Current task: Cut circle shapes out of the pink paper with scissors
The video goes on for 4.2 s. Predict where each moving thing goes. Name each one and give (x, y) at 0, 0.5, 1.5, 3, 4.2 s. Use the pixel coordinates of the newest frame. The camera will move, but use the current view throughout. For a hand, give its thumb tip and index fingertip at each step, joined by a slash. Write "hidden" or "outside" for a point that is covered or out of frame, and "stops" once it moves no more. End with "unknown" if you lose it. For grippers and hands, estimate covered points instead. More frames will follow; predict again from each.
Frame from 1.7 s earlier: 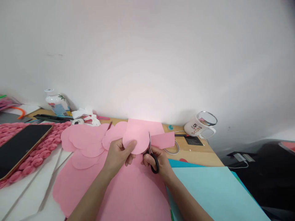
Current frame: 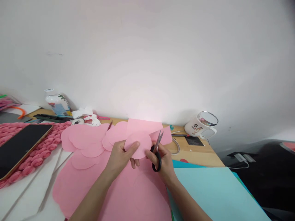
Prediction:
black-handled scissors: (156, 152) (150, 156) (160, 150) (150, 156) (149, 156)
pink paper circle: (138, 145) (134, 142) (139, 146) (134, 142) (132, 139)
left hand: (140, 144)/(138, 156) (136, 142)/(132, 155) (141, 143)/(139, 156) (138, 144)/(132, 157) (137, 141)/(133, 157)
right hand: (145, 151)/(149, 153) (140, 161)/(143, 159) (149, 148)/(152, 151) (140, 162)/(145, 160) (140, 160)/(141, 155)

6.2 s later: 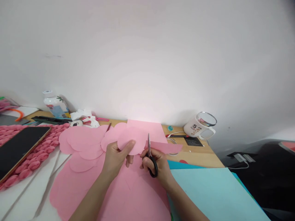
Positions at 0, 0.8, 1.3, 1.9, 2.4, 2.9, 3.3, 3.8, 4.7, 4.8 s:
black-handled scissors: (150, 157) (151, 156) (158, 153) (158, 160) (163, 152) (163, 164) (144, 164) (145, 163) (148, 160) (148, 160)
pink paper sheet: (149, 133) (149, 133) (138, 127) (141, 136) (137, 138) (123, 131) (116, 128) (125, 133) (128, 135) (127, 135)
pink paper circle: (132, 141) (94, 144) stops
left hand: (134, 142)/(130, 161) (130, 140)/(123, 128) (118, 135)/(117, 138) (132, 142)/(134, 150) (138, 159)/(140, 151) (128, 138)/(127, 139) (120, 133)/(118, 127) (132, 139)/(130, 132) (138, 145)/(134, 133) (138, 145)/(135, 134)
right hand: (142, 159)/(142, 161) (143, 158)/(144, 160) (148, 150)/(149, 147) (152, 148)/(145, 152) (151, 147)/(153, 140) (150, 158)/(155, 148) (133, 171)/(134, 158) (133, 170)/(139, 165) (137, 169)/(142, 159) (137, 168)/(143, 158)

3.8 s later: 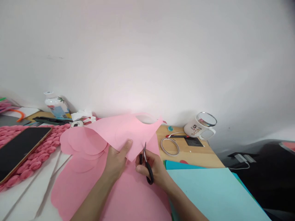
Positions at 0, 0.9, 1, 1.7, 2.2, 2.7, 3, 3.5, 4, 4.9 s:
black-handled scissors: (146, 163) (149, 160) (149, 160) (150, 159) stops
left hand: (133, 139)/(131, 132) (139, 145)/(135, 134) (139, 146)/(136, 134) (141, 148)/(138, 138) (141, 148)/(141, 142) (143, 148)/(141, 137) (143, 147)/(140, 138) (142, 148)/(140, 139) (141, 148)/(141, 145) (141, 149)/(139, 136)
right hand: (134, 170)/(139, 165) (137, 169)/(143, 159) (138, 168)/(143, 158) (140, 164)/(146, 160) (141, 161)/(144, 159) (140, 162)/(148, 158) (140, 160)/(148, 158) (139, 159)/(149, 159) (140, 161)/(148, 160) (142, 160)/(145, 157)

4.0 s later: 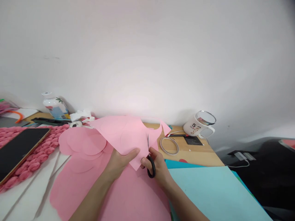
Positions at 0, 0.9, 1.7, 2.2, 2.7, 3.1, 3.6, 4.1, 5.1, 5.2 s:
left hand: (140, 148)/(139, 145) (139, 149)/(137, 136) (137, 145)/(136, 142) (135, 147)/(132, 133) (135, 147)/(132, 133) (135, 147)/(134, 134) (134, 147)/(133, 138) (132, 142)/(132, 138) stops

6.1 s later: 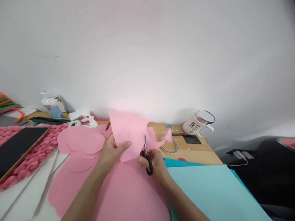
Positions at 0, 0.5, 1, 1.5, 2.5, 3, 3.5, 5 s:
pink paper sheet: (130, 133) (129, 134) (129, 134) (129, 133) (137, 132) (135, 128) (133, 130) (138, 129)
left hand: (131, 141)/(128, 132) (131, 143)/(127, 131) (130, 143)/(126, 130) (130, 142)/(125, 128) (124, 145)/(139, 135) (135, 138)/(142, 140) (134, 138)/(136, 134) (137, 141)/(135, 135)
right hand: (136, 159)/(142, 159) (136, 161)/(142, 156) (137, 161)/(142, 158) (140, 161)/(144, 161) (142, 154)/(148, 161) (137, 157)/(142, 160) (138, 156)/(135, 156) (139, 154)/(142, 157)

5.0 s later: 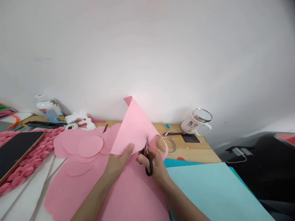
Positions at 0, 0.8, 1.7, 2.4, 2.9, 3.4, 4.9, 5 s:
black-handled scissors: (147, 155) (147, 155) (146, 155) (147, 155) (147, 155) (148, 161) (145, 158) (145, 158)
pink paper sheet: (135, 131) (134, 130) (133, 130) (134, 130) (134, 130) (154, 136) (145, 136) (145, 136)
right hand: (137, 156)/(140, 158) (138, 157)/(139, 156) (138, 158)/(140, 159) (137, 158)/(141, 159) (137, 158)/(139, 156) (136, 162)/(144, 161) (134, 160)/(141, 160) (134, 160)/(141, 160)

